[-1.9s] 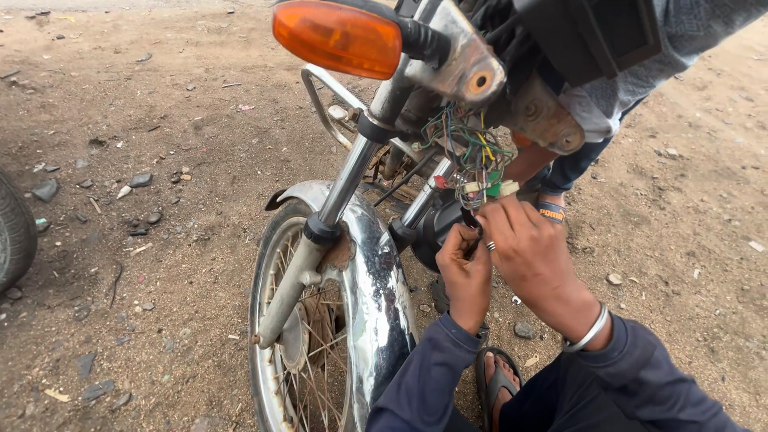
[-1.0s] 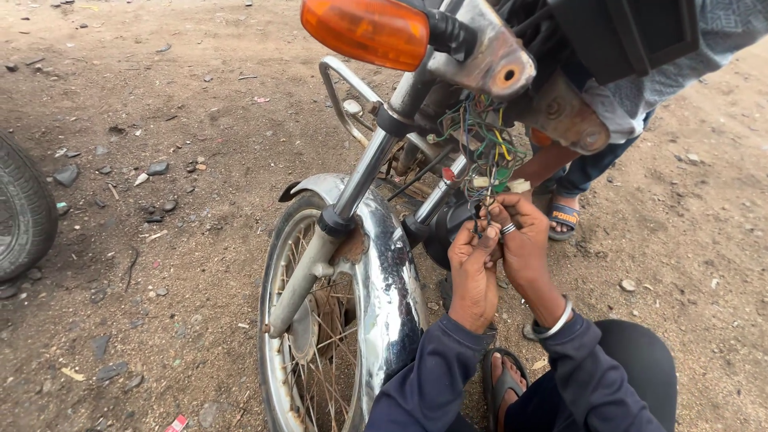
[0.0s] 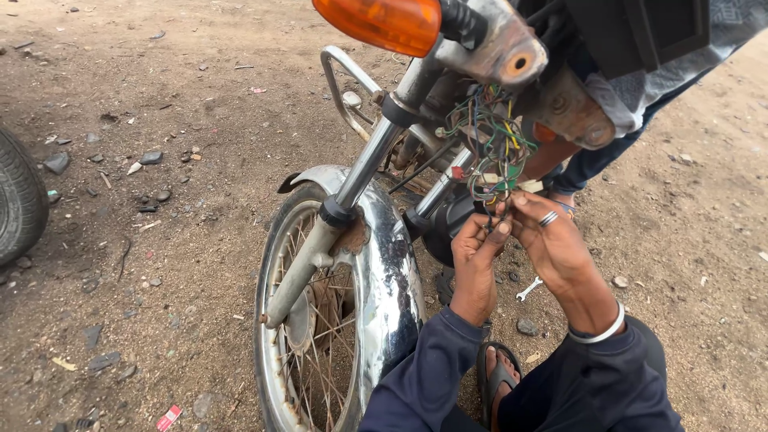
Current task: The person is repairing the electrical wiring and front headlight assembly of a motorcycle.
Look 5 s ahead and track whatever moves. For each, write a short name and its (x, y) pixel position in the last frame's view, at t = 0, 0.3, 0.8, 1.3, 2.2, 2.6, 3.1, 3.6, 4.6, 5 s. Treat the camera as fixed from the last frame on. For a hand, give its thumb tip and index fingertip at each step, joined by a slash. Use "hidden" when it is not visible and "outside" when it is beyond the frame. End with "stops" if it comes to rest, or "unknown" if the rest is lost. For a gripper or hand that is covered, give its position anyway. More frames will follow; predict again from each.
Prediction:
bundle of coloured wires: (494, 192) (497, 191) (495, 188) (491, 186) (498, 182) (498, 175) (498, 174) (498, 175) (502, 175) (506, 176)
left hand: (505, 225)/(502, 228) (505, 225)/(502, 227) (497, 218)/(501, 218) (495, 214)/(501, 203) (502, 211)/(502, 214) (490, 208)/(489, 199) (488, 209)/(484, 197) (475, 203)/(468, 191) (496, 202)/(493, 183) (522, 221)/(511, 196)
right hand: (521, 198)/(506, 201) (505, 209)/(503, 208) (516, 195)/(496, 197) (507, 189)/(490, 198) (516, 184)/(503, 198) (533, 191)/(542, 169) (525, 186)/(531, 175) (533, 202)/(528, 186) (509, 212)/(508, 193) (523, 214)/(526, 199)

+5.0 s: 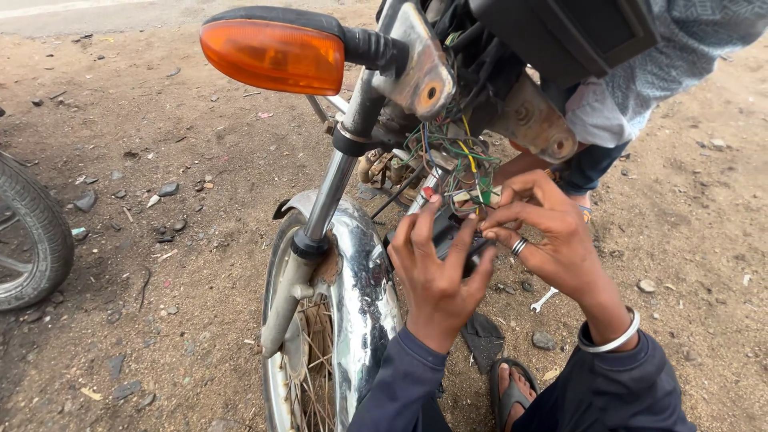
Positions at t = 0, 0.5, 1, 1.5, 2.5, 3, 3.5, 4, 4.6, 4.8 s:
bundle of coloured wires: (466, 199) (467, 196) (458, 186) (463, 192) (469, 191) (470, 184) (478, 190) stops
left hand: (485, 246)/(471, 220) (492, 232)/(486, 220) (485, 221)/(480, 210) (478, 226)/(473, 215) (496, 231)/(502, 225) (508, 223)/(513, 218) (509, 222)/(513, 213) (503, 223)/(499, 222) (498, 230)/(493, 229) (502, 234)/(501, 230)
right hand: (487, 238)/(488, 223) (500, 231)/(499, 213) (497, 229)/(498, 212) (503, 230)/(510, 223) (510, 242)/(521, 235) (513, 237)/(532, 218) (532, 223)/(539, 207) (527, 232)/(530, 214) (529, 233)/(528, 220) (518, 237)/(528, 229)

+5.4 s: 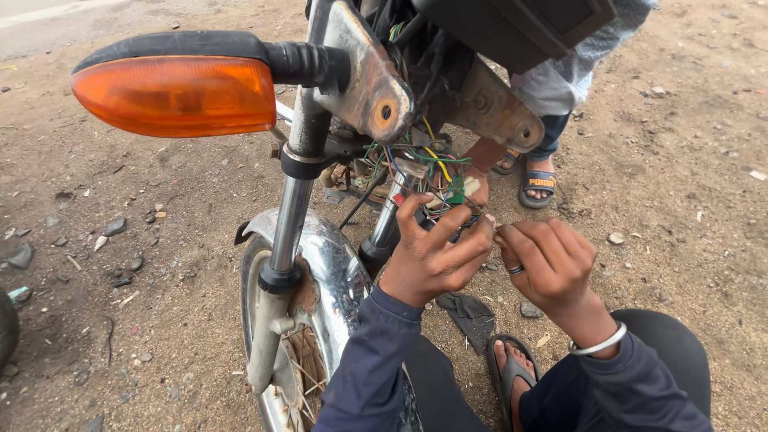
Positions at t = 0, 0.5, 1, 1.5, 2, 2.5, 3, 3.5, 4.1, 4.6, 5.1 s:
bundle of coloured wires: (449, 198) (458, 192) (461, 192) (439, 197) (434, 197) (441, 203) (431, 205) (434, 199) (440, 209) hidden hidden
left hand: (485, 239)/(483, 239) (487, 237)/(484, 233) (485, 243)/(482, 244) (485, 237)/(480, 237) (476, 234)/(476, 229) (473, 238)/(480, 237) (467, 239)/(468, 236) (473, 234)/(478, 228) (477, 235)/(485, 232) (460, 373)/(469, 370) outside
right hand: (500, 235)/(508, 230) (505, 231)/(500, 243) (500, 232)/(498, 243) (493, 234)/(507, 222) (491, 241)/(498, 235) (485, 240)/(494, 249) (483, 242)/(497, 225) (499, 238)/(495, 236) (496, 226)/(502, 233) unknown

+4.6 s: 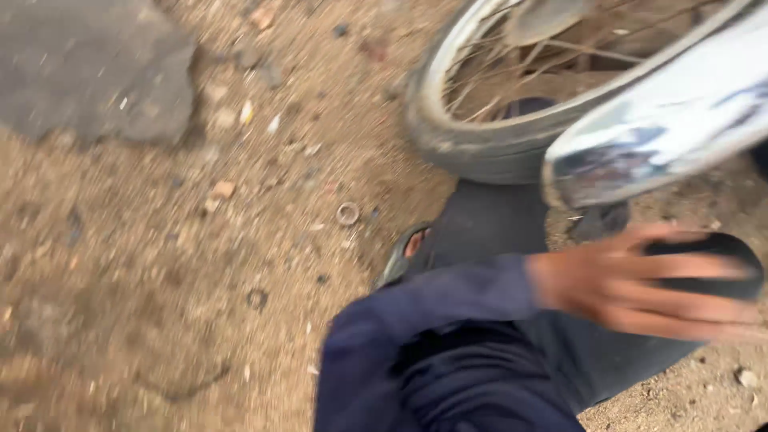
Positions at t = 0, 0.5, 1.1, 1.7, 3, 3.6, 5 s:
roll of black electrical tape: (348, 214) (324, 239) (390, 296) (581, 413) (621, 399) (650, 357) (635, 360)
strip of black tape: hidden hidden hidden hidden hidden (601, 334) (623, 349)
left hand: (655, 271)/(683, 282) (335, 252)/(323, 240) (401, 303)/(391, 294) (549, 376)/(537, 357) (572, 359)/(572, 341) (607, 338)/(595, 315) (611, 348)/(588, 324)

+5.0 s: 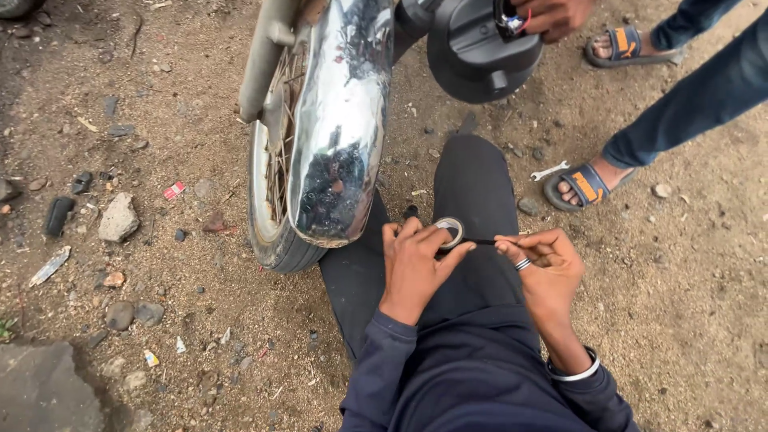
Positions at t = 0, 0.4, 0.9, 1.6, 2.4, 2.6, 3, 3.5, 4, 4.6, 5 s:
roll of black electrical tape: (448, 233) (486, 237) (504, 230) (442, 254) (421, 229) (428, 217) (443, 228) (414, 218) (432, 224) (443, 230) hidden
strip of black tape: (482, 242) (514, 224) (512, 209) hidden hidden hidden hidden hidden hidden hidden hidden
left hand: (469, 246)/(446, 243) (507, 256)/(492, 248) (517, 264)/(506, 246) (460, 294)/(450, 270) (452, 257)/(438, 242) (449, 230)/(437, 225) (451, 247)/(444, 236) (433, 230)/(419, 229) (448, 237)/(437, 235) (447, 248)/(436, 242) (416, 259)/(403, 247)
right hand: (507, 245)/(523, 243) (534, 213)/(527, 219) (589, 231)/(573, 165) (462, 274)/(428, 223) (452, 237)/(443, 214) (453, 219)/(449, 206) (460, 221)/(461, 216) (465, 217)/(468, 212) (476, 193)/(466, 205) (505, 203)/(466, 178) (426, 267)/(413, 227)

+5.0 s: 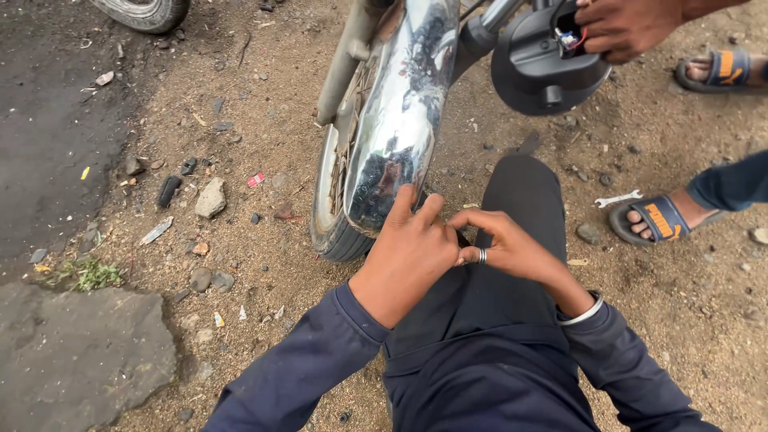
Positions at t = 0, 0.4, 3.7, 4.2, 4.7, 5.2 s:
right hand: (456, 263)/(449, 226) (455, 248)/(449, 234) (456, 291)/(450, 283) (463, 297)/(446, 275) (486, 309)/(462, 245) (469, 294)/(467, 286)

